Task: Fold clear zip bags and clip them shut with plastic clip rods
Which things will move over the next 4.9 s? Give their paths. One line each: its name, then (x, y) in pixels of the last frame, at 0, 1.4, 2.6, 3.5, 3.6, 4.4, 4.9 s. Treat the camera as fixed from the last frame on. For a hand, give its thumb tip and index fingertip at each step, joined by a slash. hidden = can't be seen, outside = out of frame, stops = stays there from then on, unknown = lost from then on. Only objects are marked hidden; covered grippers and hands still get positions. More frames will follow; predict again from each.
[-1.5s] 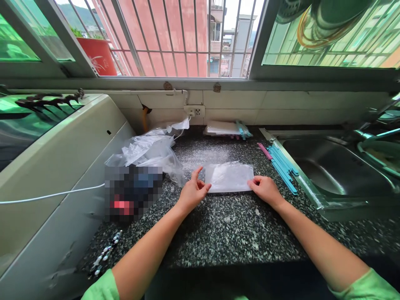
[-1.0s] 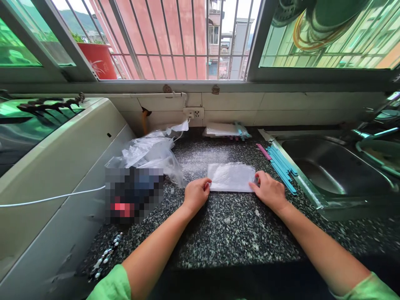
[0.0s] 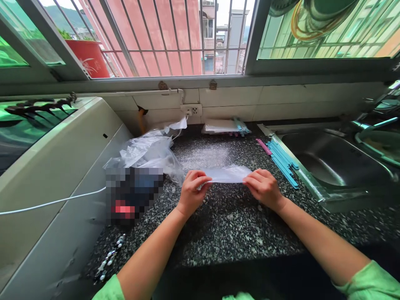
folded clear zip bag: (226, 174) (213, 174) (218, 173) (222, 195) (222, 200) (212, 218) (212, 204)
left hand: (210, 181)/(212, 181) (201, 177)/(199, 176) (204, 182)/(205, 184) (195, 179)/(196, 182) (194, 176)/(195, 181) (210, 180)/(208, 184) (206, 178)/(207, 183)
right hand: (244, 182)/(243, 182) (231, 177)/(227, 178) (233, 176)/(229, 177) (234, 180)/(233, 182) (231, 182)/(231, 185) (227, 183)/(230, 187) (226, 188)/(224, 188)

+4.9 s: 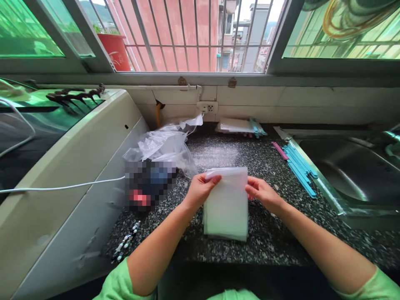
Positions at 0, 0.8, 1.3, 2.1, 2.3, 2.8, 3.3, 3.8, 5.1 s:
folded clear zip bag: (226, 203) (219, 177) (224, 187) (226, 202) (225, 206) (226, 207) (224, 204) (223, 205) (225, 210)
light blue plastic clip rod: hidden hidden hidden (260, 167) (230, 173) (229, 178) (229, 176) (228, 178) (229, 180)
left hand: (223, 177)/(221, 182) (216, 169)/(214, 168) (221, 175)/(219, 173) (225, 182)/(223, 180) (225, 184)/(222, 181) (224, 188)/(225, 185) (220, 176)/(222, 177) (208, 163)/(222, 176) (214, 170)/(216, 183)
right hand: (242, 189)/(238, 189) (234, 205)/(242, 210) (282, 179)/(285, 183) (276, 180)/(276, 179) (251, 180)/(251, 177) (246, 183)/(245, 180) (248, 182)/(246, 179) (247, 183)/(244, 181) (247, 184)/(242, 182)

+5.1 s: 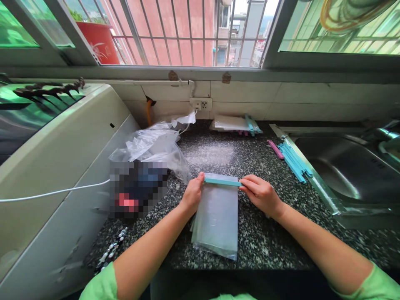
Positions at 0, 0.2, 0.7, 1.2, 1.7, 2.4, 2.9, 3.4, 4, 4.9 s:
light blue plastic clip rod: (223, 182) (222, 183) (222, 182) (222, 182) (224, 180) (229, 180) (240, 178) (246, 179) (249, 178) (248, 176)
left hand: (207, 172)/(209, 185) (207, 173)/(208, 186) (207, 172)/(208, 184) (206, 171)/(206, 185) (205, 170)/(206, 182) (203, 170)/(206, 182) (203, 169)/(207, 180) (199, 168)/(204, 175) (197, 168)/(202, 174) (196, 168)/(202, 173)
right hand: (242, 186)/(237, 184) (242, 185)/(237, 184) (242, 186)/(237, 182) (242, 185)/(237, 182) (245, 185)/(240, 181) (250, 184)/(245, 179) (252, 182)/(249, 178) (254, 182)/(250, 179) (255, 180)/(251, 177) (258, 179)/(254, 174)

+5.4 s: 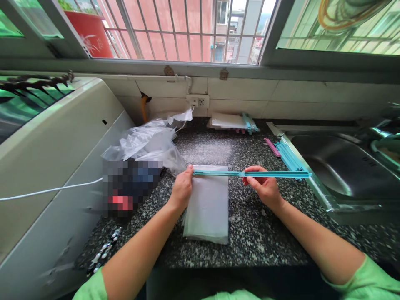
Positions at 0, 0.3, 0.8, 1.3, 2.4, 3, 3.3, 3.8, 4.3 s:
folded clear zip bag: (208, 203) (208, 204) (212, 203) (218, 213) (216, 209) (221, 212) (224, 212) (226, 210) (227, 207)
light blue plastic clip rod: (243, 174) (241, 176) (258, 167) (249, 181) (225, 176) (224, 187) (221, 184) (223, 181) (226, 178)
left hand: (196, 164)/(197, 177) (199, 166)/(198, 178) (211, 178)/(208, 175) (215, 179)/(215, 184) (212, 179)/(209, 183) (218, 184)/(214, 190) (221, 187)/(217, 190) (219, 186)/(214, 188) (212, 178)/(210, 179)
right hand: (245, 176)/(245, 172) (240, 179)/(240, 175) (252, 169)/(252, 167) (241, 181)/(240, 181) (242, 183)/(235, 177) (237, 183)/(234, 178) (237, 182)/(238, 179) (239, 181)/(242, 178) (240, 179)/(243, 174)

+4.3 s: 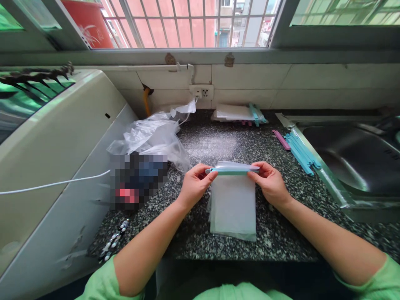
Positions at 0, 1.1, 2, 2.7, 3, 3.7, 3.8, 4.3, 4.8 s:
folded clear zip bag: (233, 202) (226, 201) (227, 210) (215, 176) (213, 175) (218, 198) (219, 198) (232, 150) (234, 119)
light blue plastic clip rod: (231, 172) (233, 172) (228, 180) (206, 156) (203, 154) (220, 170) (220, 168) (245, 135) (252, 114)
left hand: (217, 172)/(215, 173) (222, 176)/(216, 181) (228, 185)/(224, 183) (206, 163)/(205, 159) (202, 161)/(202, 159) (220, 174)/(218, 175) (220, 174)/(218, 175) (229, 166)/(224, 148) (230, 137)/(235, 125)
right hand: (247, 173)/(250, 168) (246, 176)/(247, 178) (242, 181)/(243, 179) (237, 187)/(243, 193) (235, 189)/(241, 192) (241, 173)/(240, 171) (240, 172)/(240, 170) (253, 150)/(254, 150) (255, 132)/(256, 133)

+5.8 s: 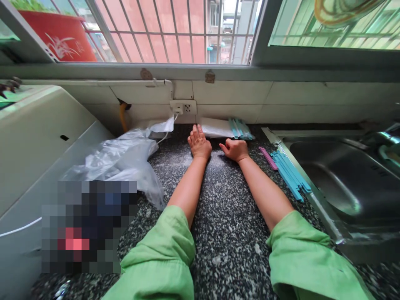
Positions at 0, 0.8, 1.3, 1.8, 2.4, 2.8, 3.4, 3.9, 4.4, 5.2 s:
crinkled clear zip bag: (118, 152) (118, 152) (128, 159) (126, 155) (146, 155) (190, 186) (221, 206) (219, 198) (229, 196) (229, 195)
left hand: (205, 140)/(199, 126) (212, 194)/(207, 178) (102, 190)/(95, 172) (109, 190)/(92, 172) (116, 190)/(98, 174) (171, 219)/(181, 217) (195, 237)/(201, 231) (184, 212)/(191, 204) (186, 208)/(191, 205) (201, 200)/(201, 201)
right hand: (221, 144)/(227, 146) (203, 163)/(206, 166) (124, 144)/(131, 148) (105, 163)/(105, 167) (157, 169)/(164, 171) (241, 214)/(245, 212) (266, 217)/(267, 217) (229, 194)/(238, 197) (243, 195)/(245, 198) (254, 192)/(256, 192)

